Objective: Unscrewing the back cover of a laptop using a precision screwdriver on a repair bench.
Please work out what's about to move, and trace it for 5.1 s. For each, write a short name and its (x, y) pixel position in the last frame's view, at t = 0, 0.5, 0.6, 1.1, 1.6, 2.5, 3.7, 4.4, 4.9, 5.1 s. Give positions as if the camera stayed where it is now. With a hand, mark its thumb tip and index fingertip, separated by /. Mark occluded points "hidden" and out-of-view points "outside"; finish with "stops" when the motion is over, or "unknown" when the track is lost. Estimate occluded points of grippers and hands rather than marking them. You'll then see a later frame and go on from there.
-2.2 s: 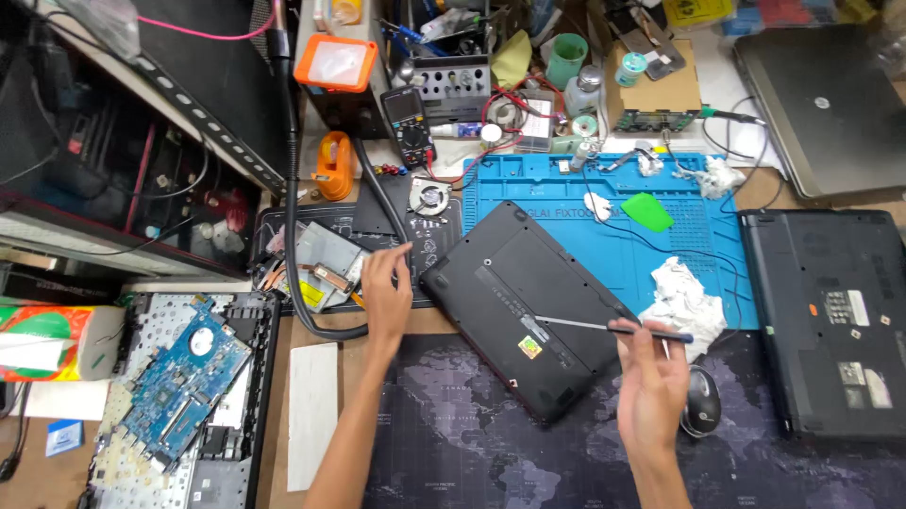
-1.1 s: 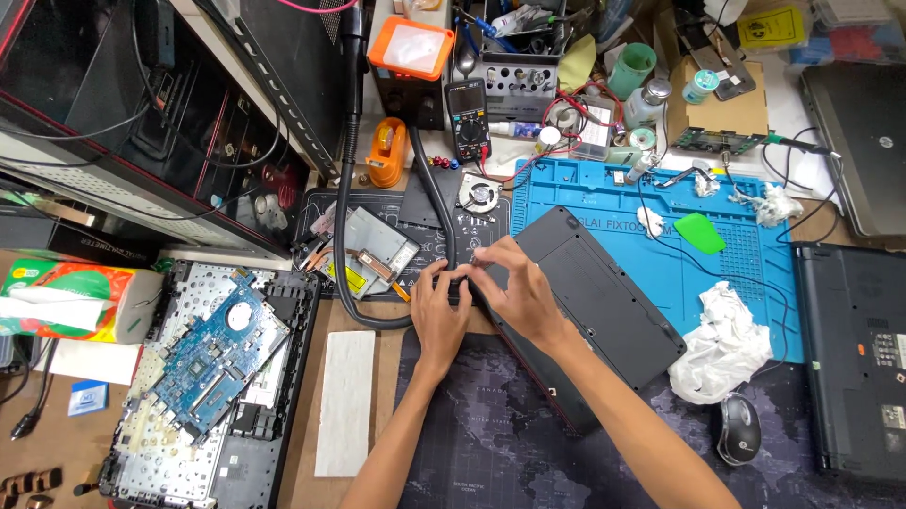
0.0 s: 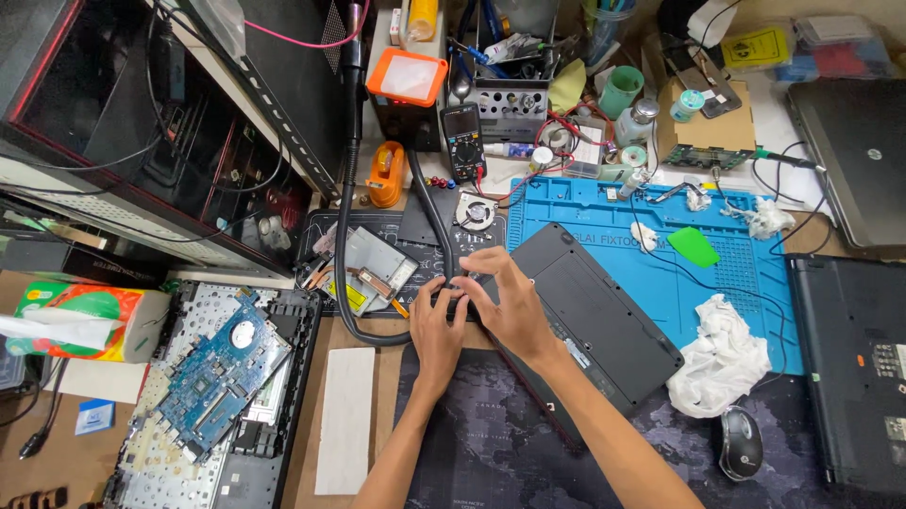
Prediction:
precision screwdriver with dark handle: (464, 273) (461, 272) (462, 276) (459, 269) (453, 279) (447, 278) (616, 281) stops
left hand: (466, 298)/(459, 300) (466, 298)/(460, 299) (466, 298)/(460, 300) (466, 299)/(459, 301) (464, 300)/(457, 299) (463, 302)/(456, 301) (504, 238)/(500, 237) (528, 187)/(531, 190) (524, 179)/(534, 180) (523, 183)/(529, 180)
right hand: (461, 280)/(464, 266) (465, 276)/(462, 266) (463, 279)/(471, 269) (458, 278)/(457, 270) (456, 286)/(451, 277) (454, 281)/(451, 275) (600, 284)/(593, 274) (590, 286)/(586, 290) stops

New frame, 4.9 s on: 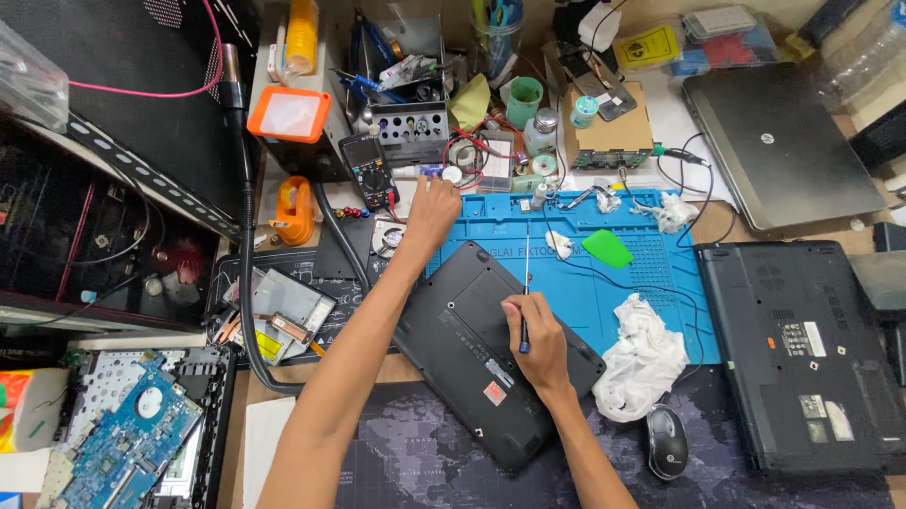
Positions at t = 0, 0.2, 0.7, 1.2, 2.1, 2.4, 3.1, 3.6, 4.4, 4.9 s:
precision screwdriver with dark handle: (525, 294) (525, 295) (531, 296) (539, 284) (507, 297) (508, 297) (509, 299) (509, 301) (667, 339) (657, 366)
left hand: (440, 198)/(450, 198) (441, 201)/(446, 199) (440, 205)/(441, 210) (441, 308)/(435, 304) (429, 307)/(432, 307) (428, 307)/(434, 309) (431, 309)/(438, 308) (445, 315)/(444, 294) (534, 351)/(522, 312) (587, 370)/(591, 333)
right hand: (509, 302)/(505, 310) (508, 303)/(505, 308) (527, 300)/(523, 292) (565, 287)/(545, 280) (531, 297)/(540, 288) (533, 296)/(541, 289) (533, 295)/(539, 289) (532, 295)/(538, 290) (685, 342)/(744, 336) (668, 367)/(697, 357)

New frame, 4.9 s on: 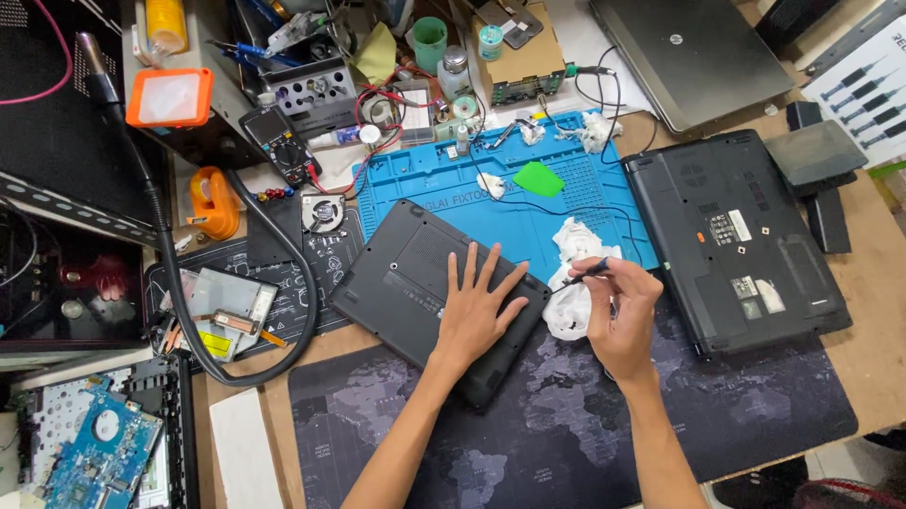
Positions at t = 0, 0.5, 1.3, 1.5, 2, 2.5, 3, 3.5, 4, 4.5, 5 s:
precision screwdriver with dark handle: (580, 277) (574, 280) (575, 282) (577, 285) (567, 272) (511, 253) (483, 250) (483, 250) (485, 249) (495, 244) (450, 234)
left hand: (529, 298)/(528, 263) (527, 299)/(527, 263) (525, 300)/(525, 264) (525, 301)/(524, 264) (520, 301)/(520, 266) (443, 256)/(437, 233) (372, 182)/(372, 178) (369, 174)/(371, 177) (366, 172)/(369, 174) (376, 249)/(375, 251) (387, 264)/(381, 254)
right hand: (592, 276)/(614, 259) (579, 280)/(602, 266) (583, 274)/(596, 273) (586, 276)/(608, 276) (561, 277)/(595, 254) (511, 232)/(504, 219) (481, 229)/(475, 217) (483, 227)/(476, 216) (484, 229)/(477, 217) (495, 224)/(492, 227) (467, 224)/(474, 214)

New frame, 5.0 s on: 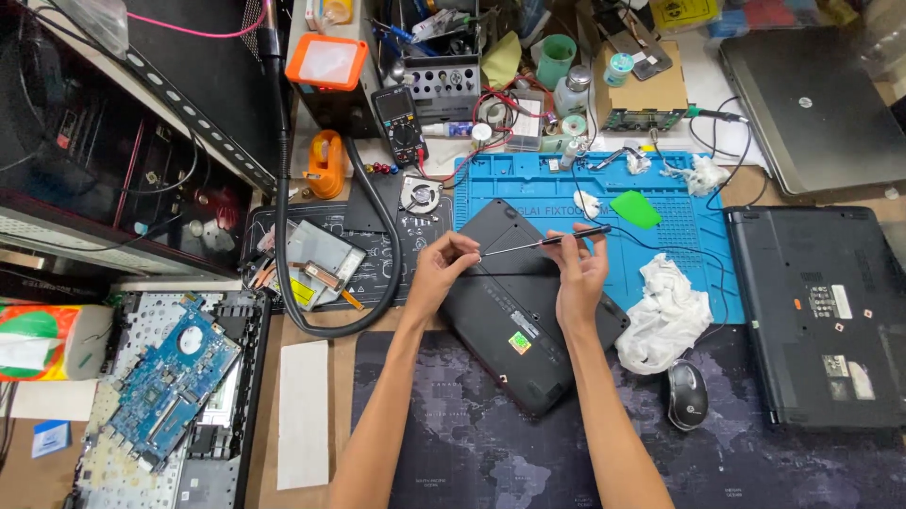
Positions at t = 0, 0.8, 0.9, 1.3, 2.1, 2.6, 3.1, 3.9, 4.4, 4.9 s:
precision screwdriver with dark handle: (546, 242) (548, 243) (548, 243) (551, 244) (551, 243) (556, 235) (531, 218) (457, 201) (461, 208) (457, 208)
left hand: (480, 256)/(476, 245) (478, 257)/(485, 249) (478, 258)/(485, 250) (482, 260)/(492, 254) (497, 265)/(474, 220) (441, 280)/(431, 259) (444, 285)/(431, 262) (441, 277)/(423, 254) (443, 278)/(427, 256) (443, 278)/(429, 258)
right hand: (567, 236)/(574, 228) (571, 237)/(578, 230) (570, 237)/(579, 231) (571, 238)/(575, 231) (566, 239)/(589, 223) (573, 230)/(621, 214) (542, 212)/(581, 193) (457, 195)/(459, 174) (460, 194)/(472, 182) (455, 197)/(459, 180)

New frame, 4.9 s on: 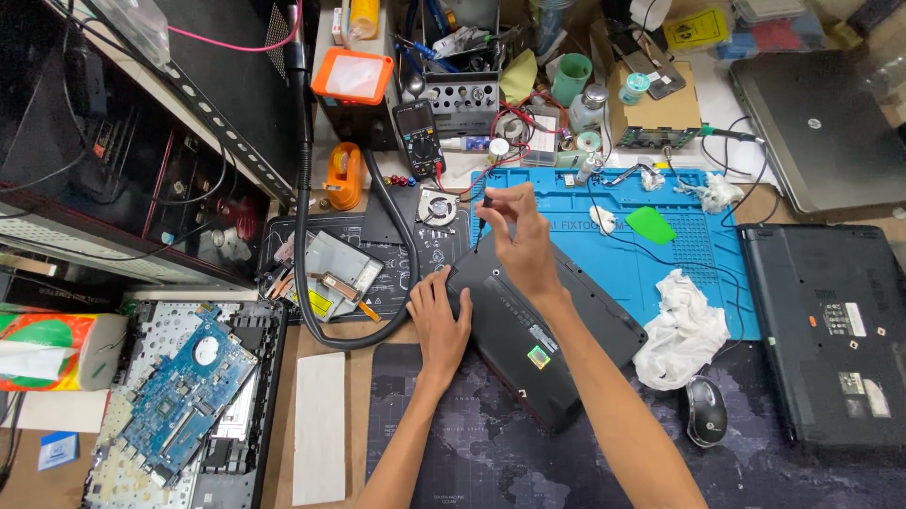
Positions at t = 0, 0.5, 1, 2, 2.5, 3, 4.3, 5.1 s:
black laptop with holographic sticker: (538, 324) (538, 324) (538, 324) (538, 324) (537, 318) (525, 294) (531, 295) (534, 298)
precision screwdriver with dark handle: (484, 221) (477, 223) (479, 222) (578, 190) (588, 270) (587, 248) (596, 265) (597, 265)
left hand: (464, 289)/(449, 269) (463, 289)/(450, 268) (464, 289)/(451, 270) (473, 340)/(452, 311) (468, 330)/(445, 301) (464, 296)/(442, 266) (489, 177)/(493, 172) (500, 176)/(496, 176)
right hand: (482, 210)/(487, 193) (470, 217)/(483, 202) (475, 214)/(483, 198) (568, 195)/(586, 169) (559, 268)/(589, 286) (547, 250)/(578, 262) (546, 252)/(554, 247) (558, 254)/(553, 244)

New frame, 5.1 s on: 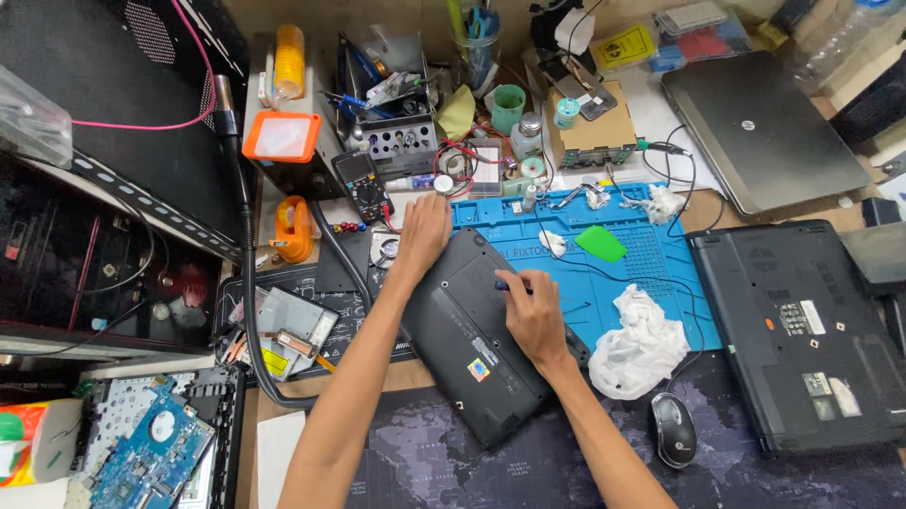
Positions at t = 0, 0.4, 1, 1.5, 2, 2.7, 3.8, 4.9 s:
precision screwdriver with dark handle: (546, 294) (520, 289) (518, 273) (516, 282) (518, 286) (514, 286) (461, 416) (457, 416)
left hand: (447, 212)/(444, 213) (420, 290)/(425, 297) (438, 299)/(432, 296) (443, 302)/(451, 290) (445, 305)/(460, 291) (455, 319)/(450, 290) (447, 384)/(449, 351) (457, 409)/(458, 375)
right hand: (508, 287)/(500, 278) (507, 291)/(501, 279) (551, 269)/(530, 268) (554, 270)/(535, 270) (557, 271)/(540, 275) (538, 272)/(546, 264) (482, 425)/(476, 421) (472, 428)/(461, 423)

